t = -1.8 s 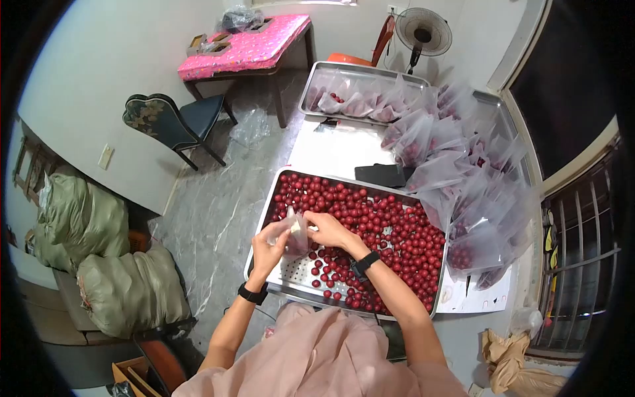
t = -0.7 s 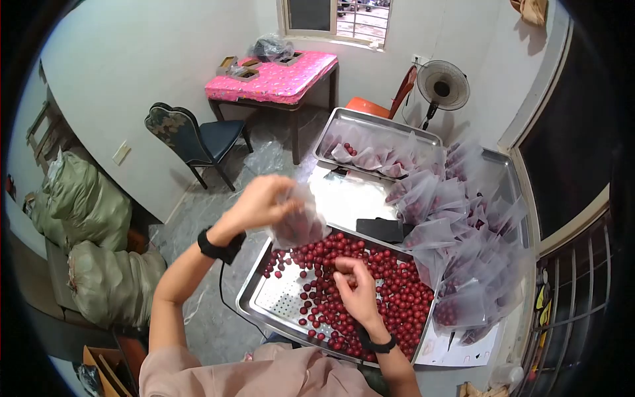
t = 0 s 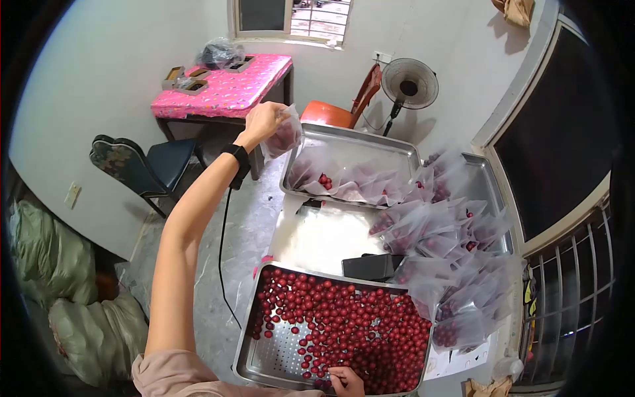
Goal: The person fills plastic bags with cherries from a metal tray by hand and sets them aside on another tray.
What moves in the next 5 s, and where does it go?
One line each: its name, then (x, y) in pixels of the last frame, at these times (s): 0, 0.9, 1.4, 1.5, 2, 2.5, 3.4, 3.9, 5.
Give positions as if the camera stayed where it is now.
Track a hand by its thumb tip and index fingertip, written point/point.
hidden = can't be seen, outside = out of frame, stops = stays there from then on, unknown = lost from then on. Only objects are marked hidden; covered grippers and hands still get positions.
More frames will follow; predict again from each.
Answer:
translucent plastic bag of cherries: (282, 132) (339, 158) (334, 167) (334, 167) (334, 167) (334, 167) (334, 167) (334, 167) hidden
translucent plastic bag: hidden hidden hidden hidden (330, 240) (334, 237) (352, 246) (325, 366) (322, 383)
left hand: (288, 115)/(285, 110) (346, 155)/(344, 150) (351, 156)/(350, 136) (349, 152)/(348, 131) (311, 248)/(313, 219) (313, 254)/(310, 230) (334, 229)/(332, 225) (288, 354)/(283, 349) (320, 385)/(320, 374)
right hand: (332, 375)/(331, 369) (336, 368)/(336, 364) (333, 375)/(334, 369) (332, 377)/(334, 369) (338, 384)/(337, 376) (359, 389)/(358, 381) (359, 391)/(360, 384) (357, 382)/(361, 364) outside/(337, 394)

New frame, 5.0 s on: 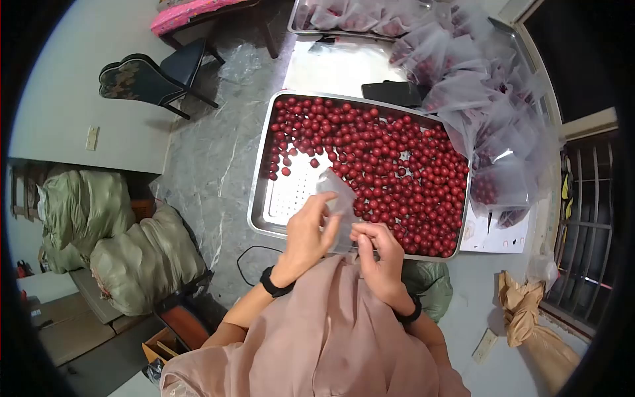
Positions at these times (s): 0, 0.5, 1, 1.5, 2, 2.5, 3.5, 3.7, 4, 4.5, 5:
translucent plastic bag: (335, 206) (325, 206) (340, 211) (366, 204) (357, 241) (330, 218) (344, 205) (345, 203) (341, 199) (338, 193) (351, 201)
left hand: (334, 214)/(333, 195) (362, 228)/(363, 216) (374, 247)/(379, 240) (398, 274)/(413, 271) (299, 183)/(295, 165) (274, 170)/(275, 165) (326, 216)/(339, 193) (324, 207)/(337, 186) (322, 203)/(332, 184) (317, 190)/(321, 172) (339, 209)/(346, 187)
right hand: (359, 238)/(355, 225) (373, 234)/(359, 219) (379, 241)/(369, 213) (387, 212)/(365, 193) (347, 232)/(318, 221) (344, 220)/(329, 200) (358, 222)/(346, 215) (399, 223)/(399, 220) (389, 225)/(398, 222) (384, 225)/(395, 219) (390, 227)/(385, 214)

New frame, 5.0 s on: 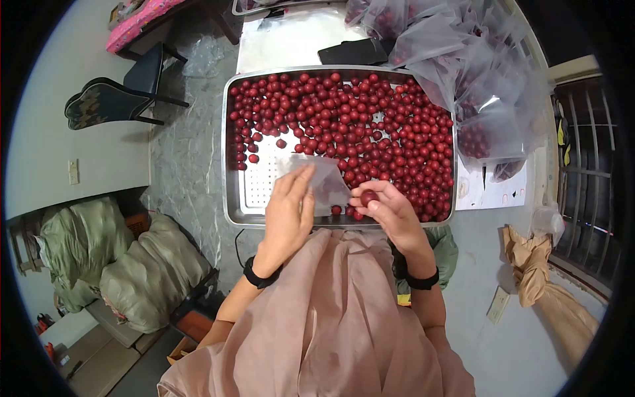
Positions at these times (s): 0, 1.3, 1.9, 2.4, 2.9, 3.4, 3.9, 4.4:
translucent plastic bag: (316, 182) (276, 180) (282, 180) (311, 179) (328, 182) (327, 178) stops
red cherry: (369, 198) hidden (264, 176) (275, 174) (293, 171) (291, 166) stops
left hand: (305, 191)/(308, 166) (248, 175)/(250, 156) (251, 172)/(255, 153) (290, 178)/(296, 157) (315, 193)/(320, 169) stops
right hand: (366, 203)/(359, 187) (367, 188)/(361, 179) (286, 196)/(281, 185) (325, 204)/(319, 193) (369, 195)/(367, 185) (404, 152)/(424, 139) (381, 165)/(393, 143) (431, 124)/(435, 104)

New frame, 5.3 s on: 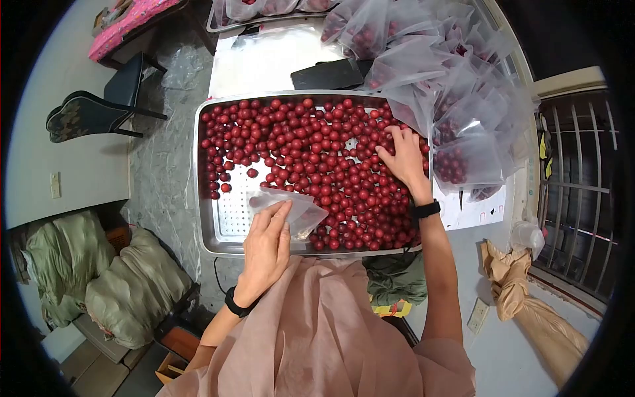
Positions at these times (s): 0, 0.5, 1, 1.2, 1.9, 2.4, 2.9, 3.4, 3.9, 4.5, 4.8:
translucent plastic bag: (293, 211) (295, 213) (296, 215) (294, 214) (284, 216) (285, 219) (285, 227) (288, 223) (288, 225) (287, 223) (279, 221)
red cherry: (254, 201) (258, 202) (259, 203) (257, 203) (251, 206) (257, 212) (256, 218) (252, 212) stops
red cherry: hidden hidden hidden (401, 136) (329, 225) (296, 225) (269, 226) (253, 223) (248, 223) stops
red cherry: hidden hidden hidden hidden hidden hidden hidden hidden (364, 152) (357, 209) (319, 241)
left hand: (283, 227)/(288, 203) (284, 228)/(290, 204) (285, 229)/(291, 205) (284, 229)/(290, 205) (290, 230)/(293, 205) (300, 239)/(299, 210) (304, 246)/(305, 217) (294, 239)/(295, 211) (296, 242)/(298, 215) stops
right hand: (380, 149)/(388, 130) (369, 189)/(359, 168) (406, 153)/(404, 144) (391, 143)/(396, 134) (331, 228)/(314, 219) (296, 228)/(281, 221) (297, 223)/(287, 217) (328, 224)/(319, 228) (353, 163)/(363, 155) (359, 208)/(346, 203) (320, 242)/(306, 234)

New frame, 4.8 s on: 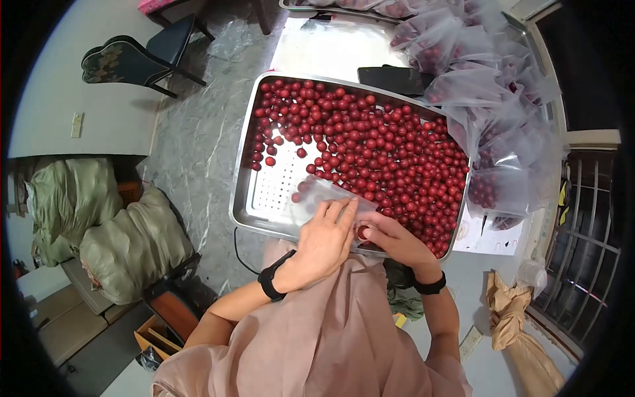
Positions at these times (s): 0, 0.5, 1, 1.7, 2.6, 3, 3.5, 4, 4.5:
translucent plastic bag: (331, 203) (333, 205) (334, 206) (348, 213) (348, 211) (346, 209) (341, 207) (341, 207) (330, 205)
red cherry: (363, 232) (335, 221) (302, 208) hidden hidden hidden hidden hidden hidden
red cherry: hidden hidden hidden hidden hidden hidden hidden (439, 148) (412, 196)
right hand: (364, 233)/(351, 223) (336, 230)/(325, 222) (332, 220)/(322, 215) (433, 180)/(451, 168) (425, 180)/(430, 167) (440, 149)/(441, 143) (434, 156)/(439, 144) (428, 154)/(437, 144) (409, 202)/(407, 190)

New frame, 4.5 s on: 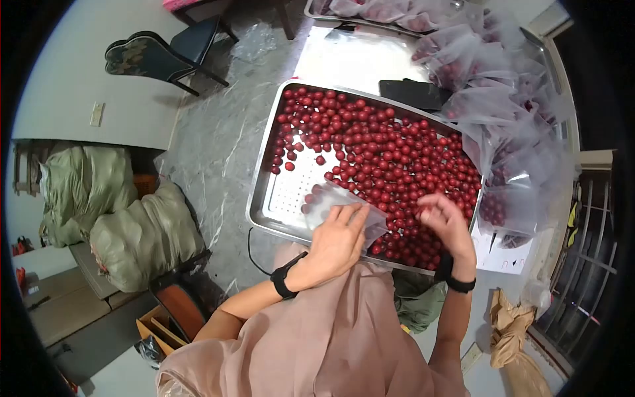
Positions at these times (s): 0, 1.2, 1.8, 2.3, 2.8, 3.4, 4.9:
right hand: (421, 215)/(420, 203) (324, 213)/(315, 203) (409, 210)/(397, 208) (477, 162)/(474, 148) (483, 161)/(483, 144) (461, 149)/(475, 140) (455, 166)/(462, 164)

